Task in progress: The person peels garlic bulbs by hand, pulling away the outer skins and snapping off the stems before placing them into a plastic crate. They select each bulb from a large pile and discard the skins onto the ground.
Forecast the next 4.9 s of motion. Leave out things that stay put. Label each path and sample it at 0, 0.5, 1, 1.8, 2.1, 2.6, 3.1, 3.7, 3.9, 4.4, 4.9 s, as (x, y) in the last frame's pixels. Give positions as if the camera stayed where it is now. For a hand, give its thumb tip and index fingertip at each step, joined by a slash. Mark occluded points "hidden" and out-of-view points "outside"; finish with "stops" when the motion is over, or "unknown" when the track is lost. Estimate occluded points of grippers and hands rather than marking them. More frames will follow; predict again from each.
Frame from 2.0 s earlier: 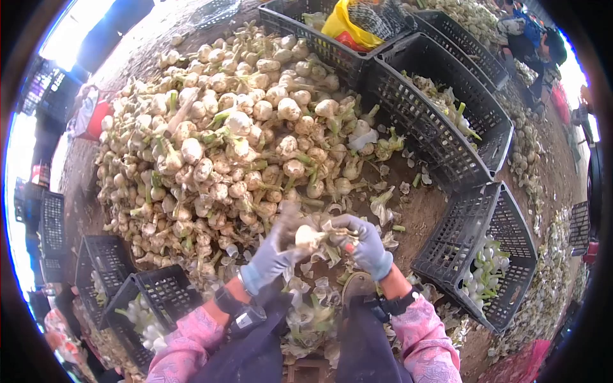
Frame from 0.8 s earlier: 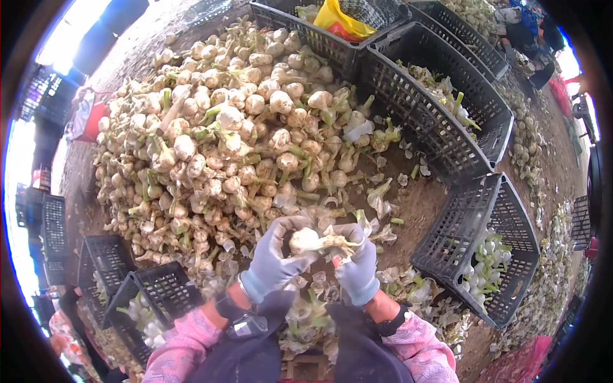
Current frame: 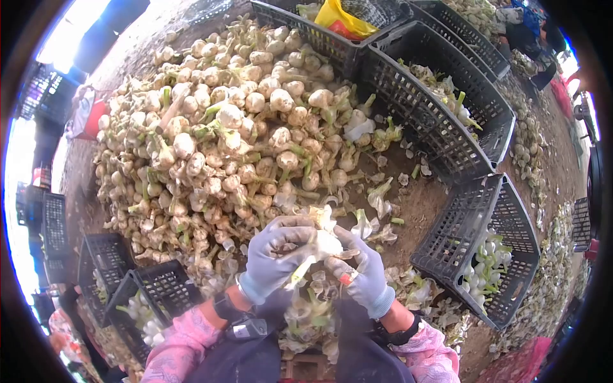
garlic bulb with stem: (324, 243) (328, 250) (389, 249) hidden hidden hidden hidden hidden hidden hidden hidden
garlic bulb with stem: hidden hidden hidden (312, 215) (327, 238) (323, 242) (331, 243) (332, 252) (319, 234) (302, 230) (312, 238)
left hand: (312, 253)/(312, 230) (304, 238)/(303, 236) (269, 250)/(275, 245) (319, 230)/(305, 199) (328, 257)/(332, 215) (338, 261)/(327, 218) (341, 259)/(335, 211) (338, 269)/(336, 227) (312, 238)/(330, 210) (300, 244)/(300, 207) (331, 257)/(307, 218)
right hand: (326, 264)/(333, 229) (327, 257)/(326, 228) (406, 232)/(382, 219) (339, 228)/(325, 229) (350, 236)/(341, 228) (341, 248)/(336, 239) (350, 242)/(344, 229) (348, 246)/(344, 234) (356, 236)/(349, 230) (371, 227)/(370, 211) (335, 247)/(336, 226)

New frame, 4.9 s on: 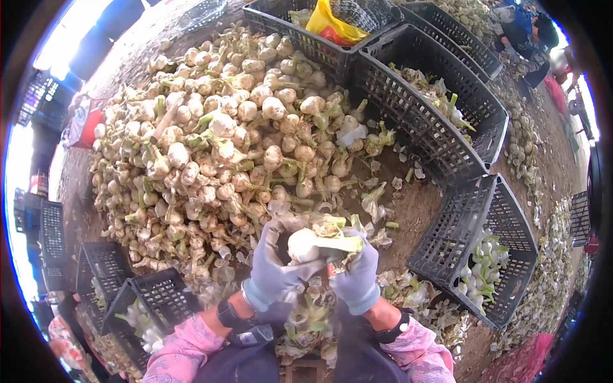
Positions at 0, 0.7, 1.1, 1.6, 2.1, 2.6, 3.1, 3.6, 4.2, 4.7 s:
garlic bulb with stem: (305, 245) (314, 244) (326, 257) (328, 265) (344, 280) (350, 279) (312, 273) (338, 274) (348, 267) (308, 251)
left hand: (323, 263)/(299, 226) (310, 257)/(311, 222) (318, 281)/(329, 253) (278, 244)/(292, 241) (284, 289)/(293, 295) (290, 276)/(310, 276) (271, 225)/(274, 238) (231, 218)/(241, 212) (320, 259)/(316, 259) (308, 255)/(319, 229)
right hand: (327, 254)/(328, 233) (333, 264)/(334, 224) (334, 271)/(339, 230) (357, 283)/(333, 233) (392, 261)/(330, 256) (381, 286)/(338, 249) (320, 310)/(320, 248) (329, 291)/(328, 247) (381, 252)/(330, 240) (342, 256)/(339, 240)

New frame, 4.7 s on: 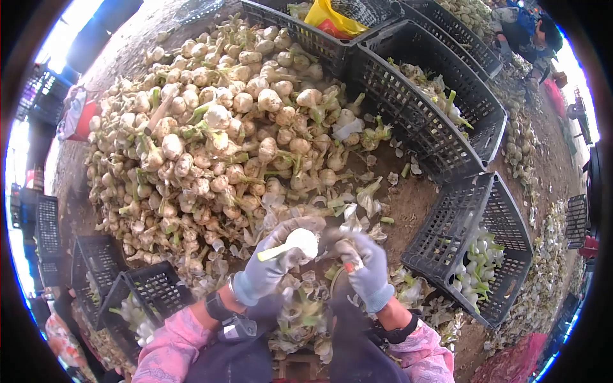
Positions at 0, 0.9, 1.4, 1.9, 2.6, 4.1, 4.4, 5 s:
garlic bulb with stem: (302, 244) (451, 242) hidden hidden hidden hidden hidden hidden
garlic bulb with stem: hidden hidden (311, 213) (327, 245) (327, 247) (318, 255) (338, 245) (377, 231)
left hand: (301, 249)/(313, 222) (310, 182)/(307, 147) (315, 225)/(309, 192) (333, 266)/(330, 221) (334, 265)/(330, 225) (321, 274)/(328, 224) (330, 261)/(333, 221) (298, 255)/(302, 248)
right hand: (336, 250)/(334, 234) (462, 229)/(450, 206) (336, 229)/(332, 215) (345, 241)/(338, 224) (345, 246)/(340, 229) (377, 239)/(381, 213) (343, 266)/(343, 222) (394, 250)/(366, 221)

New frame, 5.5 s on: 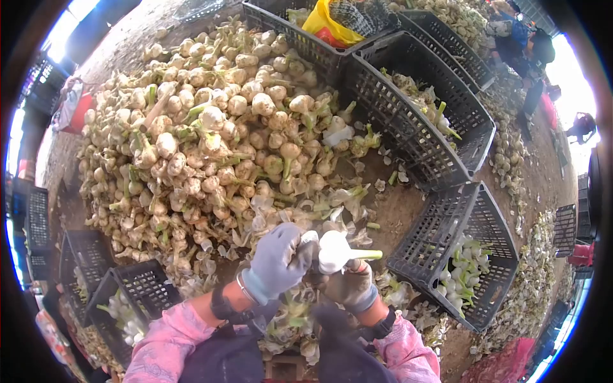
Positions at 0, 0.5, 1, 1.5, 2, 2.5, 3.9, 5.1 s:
garlic bulb with stem: (332, 251) (237, 246) hidden hidden hidden hidden hidden hidden
garlic bulb with green stem: (359, 146) (359, 146) (356, 151) (278, 240) (293, 251) (312, 224) (327, 262) (322, 228)
left hand: (312, 245)/(305, 238) (225, 222)/(245, 218) (114, 303)/(112, 300) (295, 268)/(288, 211) (303, 271)/(303, 223) (305, 259)/(300, 214) (310, 275)/(311, 267) (296, 258)/(295, 238)
right hand: (359, 266)/(324, 238) (341, 197)/(349, 171) (366, 161)/(365, 150) (335, 235)/(321, 223) (316, 249)/(314, 240) (322, 254)/(321, 245) (355, 276)/(339, 258) (357, 222)/(346, 215)

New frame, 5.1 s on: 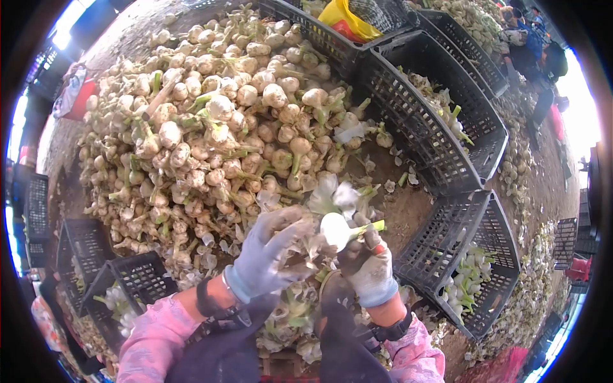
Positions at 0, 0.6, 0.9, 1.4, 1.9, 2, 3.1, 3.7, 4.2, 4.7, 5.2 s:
garlic bulb with green stem: (334, 231) (254, 227) (124, 268) hidden hidden hidden hidden hidden hidden hidden hidden
garlic bulb with stem: hidden hidden hidden (306, 198) (303, 248) (304, 248) (297, 299) (300, 305) (302, 262) (327, 243) (353, 239)
left hand: (306, 262)/(307, 242) (252, 231)/(264, 202) (134, 273)/(125, 249) (270, 228)/(265, 184) (319, 274)/(311, 211) (319, 274)/(314, 212) (298, 299)/(318, 302) (307, 313)/(313, 313) (305, 272)/(315, 246) (285, 269)/(292, 261) (262, 277)/(258, 262)
right hand: (371, 227)/(359, 219) (318, 220)/(309, 192) (350, 129)/(358, 107) (302, 210)/(315, 185) (311, 246)/(310, 227) (314, 247)/(311, 230) (317, 268)/(310, 247) (342, 217)/(344, 190) (339, 269)/(328, 253) (371, 241)/(360, 229) (397, 224)/(380, 217)

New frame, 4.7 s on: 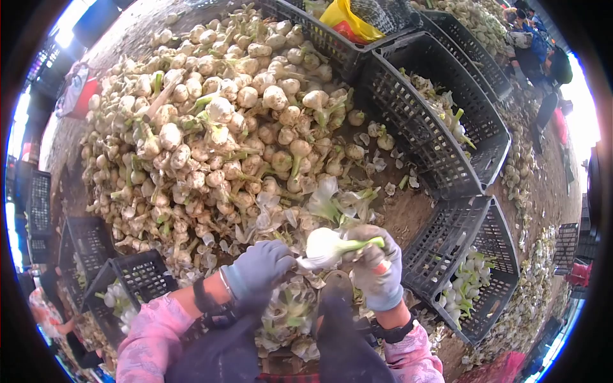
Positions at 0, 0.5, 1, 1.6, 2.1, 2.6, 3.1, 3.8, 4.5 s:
garlic bulb with stem: (324, 247) (349, 244) (162, 260) hidden hidden hidden hidden hidden hidden
garlic bulb with stem: hidden hidden hidden hidden hidden (307, 185) (308, 243) (302, 245) (304, 235)
left hand: (282, 271)/(289, 263) (259, 279)/(256, 264) (155, 252)/(164, 241) (218, 232)/(222, 206) (284, 238)/(288, 219) (277, 212)/(279, 168) (316, 268)/(310, 223) (310, 267)/(307, 224) (297, 232)/(313, 221)
right hand: (366, 247)/(356, 235) (394, 230)/(377, 222) (351, 161)/(352, 146) (325, 130)/(343, 99) (322, 137)/(328, 121) (332, 197)/(326, 182) (323, 244)/(321, 223) (324, 247)/(322, 225) (330, 250)/(334, 230)

